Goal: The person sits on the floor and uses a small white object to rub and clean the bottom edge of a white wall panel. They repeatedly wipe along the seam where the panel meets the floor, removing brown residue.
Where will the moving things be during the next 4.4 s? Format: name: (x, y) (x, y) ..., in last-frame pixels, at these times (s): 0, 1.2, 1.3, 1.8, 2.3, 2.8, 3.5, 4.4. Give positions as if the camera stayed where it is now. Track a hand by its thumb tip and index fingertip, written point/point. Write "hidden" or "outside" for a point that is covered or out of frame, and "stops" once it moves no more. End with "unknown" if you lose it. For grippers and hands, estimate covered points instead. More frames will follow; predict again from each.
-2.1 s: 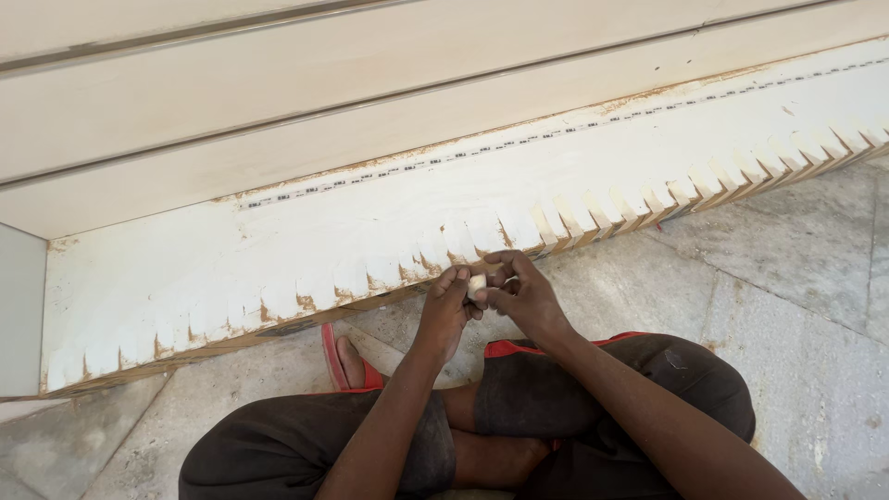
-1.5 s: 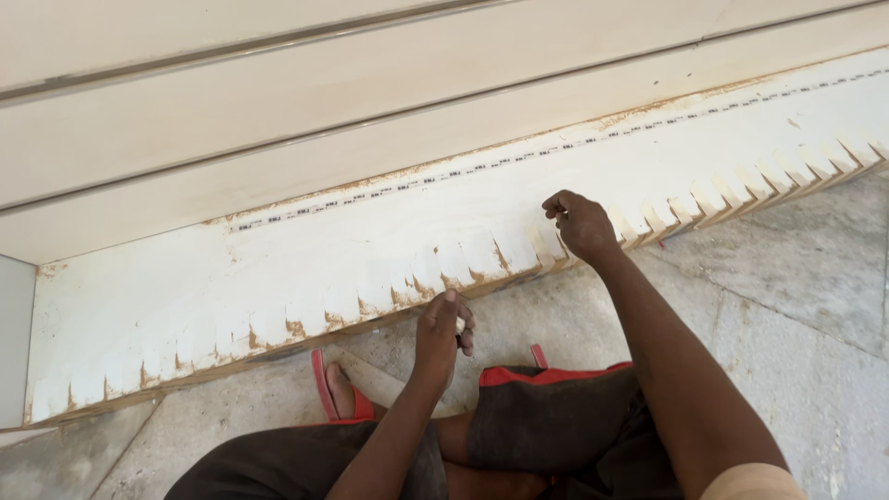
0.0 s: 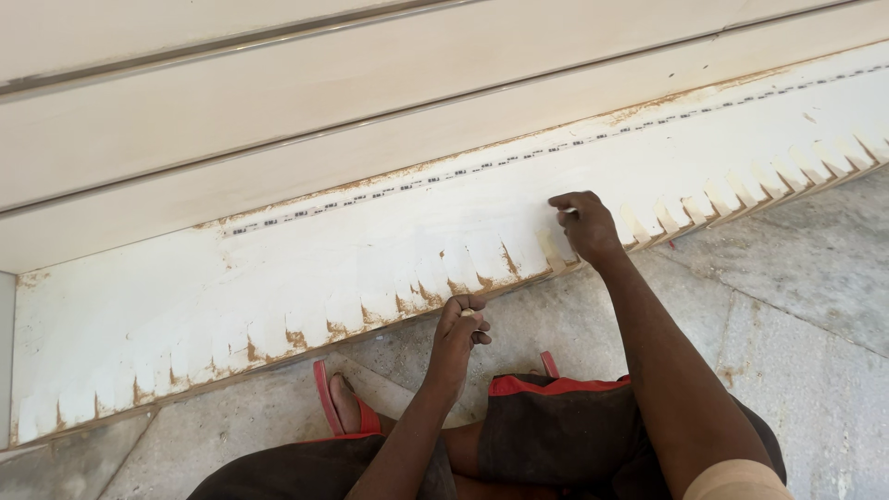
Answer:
ball of wadded masking tape: (468, 317) (470, 316) (469, 318) (459, 315) (461, 321) (458, 318) (468, 323) (488, 330)
strip of masking tape: (551, 251) (517, 307) (504, 309) (496, 319) (499, 310) (490, 321) (495, 325) (511, 329)
left hand: (477, 315)/(483, 307) (431, 309)/(466, 297) (422, 309)/(469, 296) (425, 313)/(456, 294) (424, 310)/(460, 301) (440, 310)/(460, 298) (451, 317)/(455, 304) (468, 322)/(482, 320)
right hand: (556, 220)/(552, 209) (575, 302)/(565, 306) (565, 310)/(553, 307) (537, 315)/(526, 317) (548, 310)/(537, 313) (533, 317)/(522, 319) (519, 323)/(527, 321) (525, 319)/(533, 319)

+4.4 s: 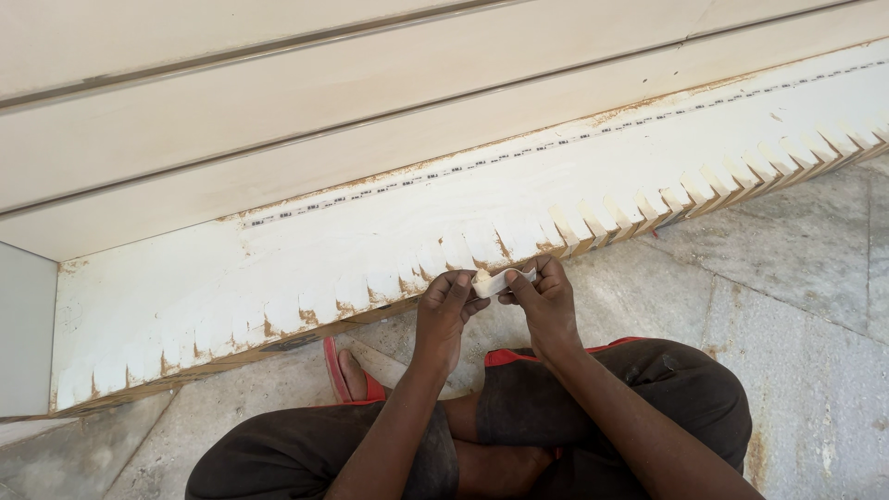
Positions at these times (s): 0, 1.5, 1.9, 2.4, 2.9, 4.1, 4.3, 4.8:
ball of wadded masking tape: (482, 282) (479, 282) (480, 286) (477, 284) (472, 291) (491, 262) (493, 258) (519, 218)
left hand: (464, 275)/(477, 275) (481, 292)/(476, 274) (475, 291)/(473, 268) (472, 289)/(480, 269) (464, 280)/(484, 274) (483, 287)/(493, 282) (504, 259)/(507, 252) (518, 216)/(522, 214)
right hand: (513, 270)/(520, 271) (493, 286)/(499, 287) (495, 285)/(489, 280) (481, 292)/(490, 271) (477, 302)/(483, 289) (567, 203)/(563, 203) (555, 199)/(552, 198) (555, 202)/(552, 202)

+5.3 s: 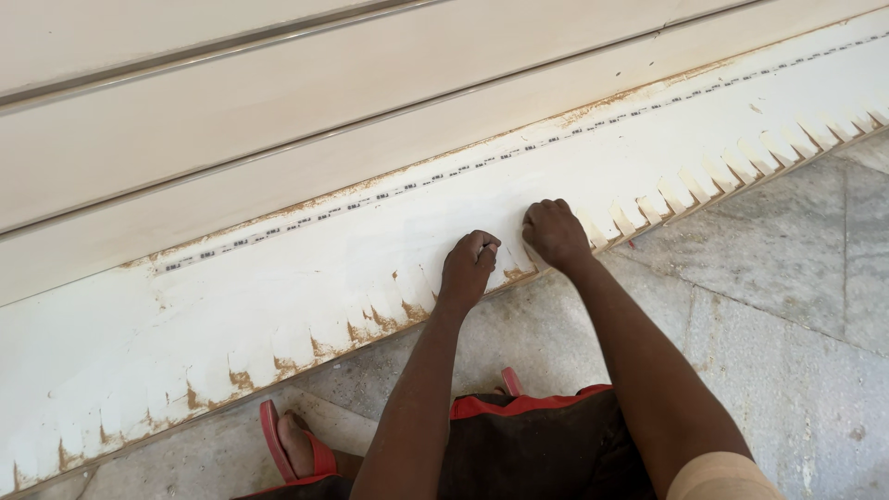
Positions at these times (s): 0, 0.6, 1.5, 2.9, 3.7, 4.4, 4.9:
ball of wadded masking tape: hidden hidden (489, 292) (500, 286) (510, 295) (504, 304) (511, 305)
strip of masking tape: (536, 256) (542, 253) (545, 272) (527, 293) (554, 294) (536, 296) hidden
left hand: (493, 246)/(494, 245) (494, 250)/(495, 248) (503, 306)/(492, 265) (483, 288)/(487, 272) (493, 294)/(498, 284) (504, 304)/(499, 280) (506, 302)/(516, 284)
right hand: (531, 226)/(534, 228) (540, 247)/(542, 245) (574, 266)/(571, 270) (545, 281)/(555, 277) (537, 291)/(563, 284) (523, 297)/(530, 293) (513, 312)/(529, 275)

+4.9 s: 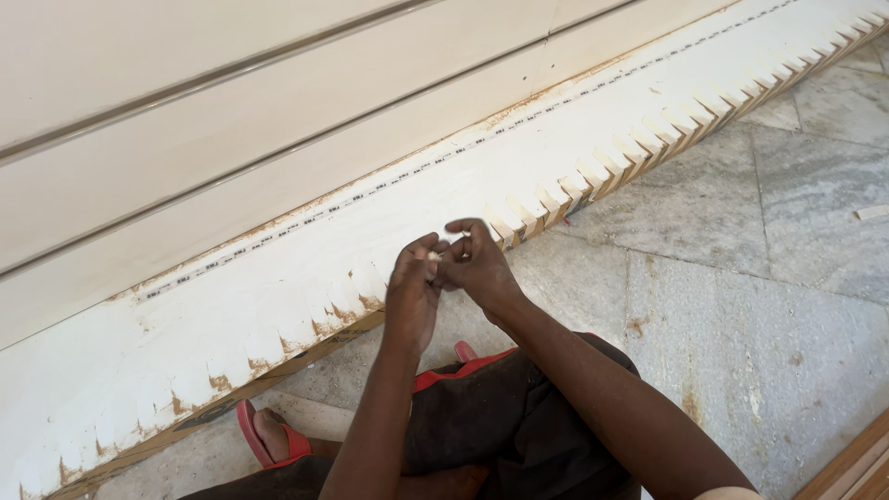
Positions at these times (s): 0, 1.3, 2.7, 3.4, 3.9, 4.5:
ball of wadded masking tape: (433, 258) hidden (442, 224) (433, 251) (413, 250) (414, 249)
strip of masking tape: (500, 228) hidden (512, 207) (446, 215) (410, 247) (418, 242)
left hand: (427, 255)/(437, 243) (439, 200)/(445, 215) (451, 226)/(447, 216) (386, 242)/(436, 230) (369, 251)/(412, 230) (371, 253)/(406, 230)
right hand: (432, 260)/(444, 232) (489, 198)/(482, 194) (535, 216)/(530, 218) (498, 206)/(502, 203) (463, 233)/(470, 227) (464, 232)/(472, 224)

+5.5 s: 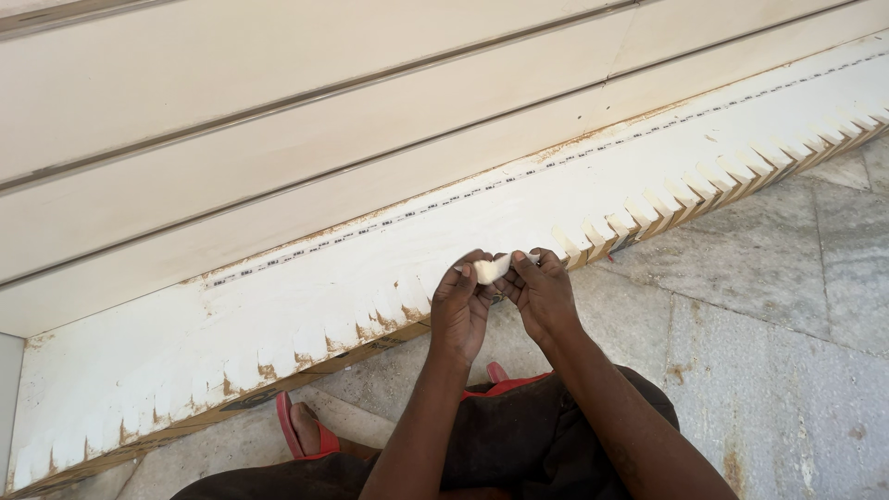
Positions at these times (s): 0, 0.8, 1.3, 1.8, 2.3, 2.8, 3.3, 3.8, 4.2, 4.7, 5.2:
ball of wadded masking tape: (485, 272) (481, 277) (480, 282) (481, 266) (482, 253) hidden hidden hidden hidden hidden (508, 244)
strip of masking tape: (567, 244) (567, 244) (567, 244) (567, 244) (567, 244) (567, 244) (567, 244) (567, 244) (567, 244) (575, 108) (582, 222)
left hand: (466, 264)/(480, 255) (476, 269)/(477, 266) (463, 266)/(474, 265) (453, 259)/(469, 282) (478, 231)/(493, 230) (518, 209)/(522, 224) (516, 211)/(519, 225) (514, 211)/(520, 225) (513, 212)/(517, 228) (515, 215)/(515, 228) (517, 239)/(522, 234)
right hand: (520, 251)/(521, 256) (503, 262)/(512, 259) (492, 271)/(491, 272) (467, 293)/(483, 251) (568, 208)/(562, 208) (560, 216)/(559, 216) (558, 211)/(558, 212) (557, 215)/(558, 216) (565, 213)/(566, 195) (584, 236)/(581, 233) (584, 296)/(580, 297)

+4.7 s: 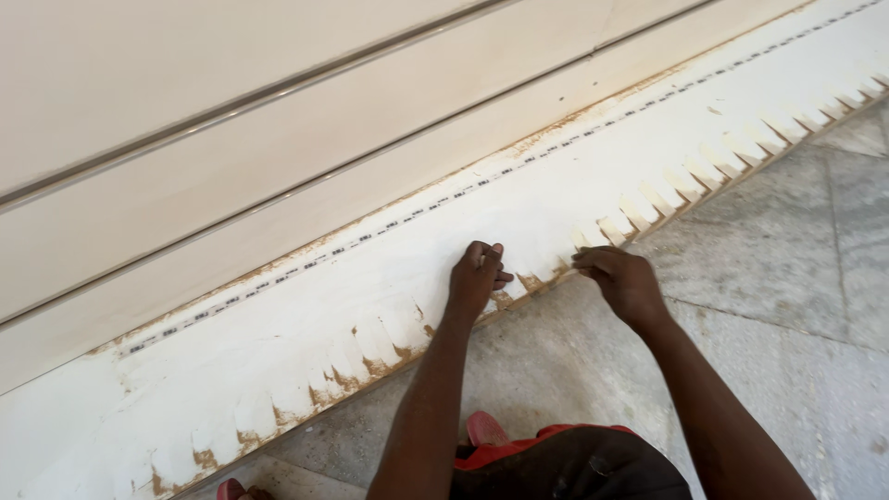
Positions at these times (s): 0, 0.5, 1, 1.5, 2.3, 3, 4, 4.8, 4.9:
ball of wadded masking tape: hidden (488, 291) (446, 380) (409, 389) (446, 397) (440, 412) (434, 407) hidden hidden
strip of masking tape: (572, 258) (565, 353) (464, 325) (453, 339) (496, 357) (474, 359) hidden hidden hidden
left hand: (497, 246)/(498, 259) (499, 288)/(505, 277) (358, 372)/(458, 357) (388, 377)/(414, 349) (421, 394)/(403, 360) (415, 407)/(437, 385) (416, 397)/(442, 382) (418, 433)/(435, 340) (385, 467)/(418, 348)
right hand: (583, 270)/(579, 264) (586, 354)/(581, 352) (524, 373)/(506, 369) (491, 387)/(483, 381) (473, 400)/(494, 385) (454, 410)/(460, 390) (441, 404)/(471, 352) outside/(459, 344) outside/(452, 345)

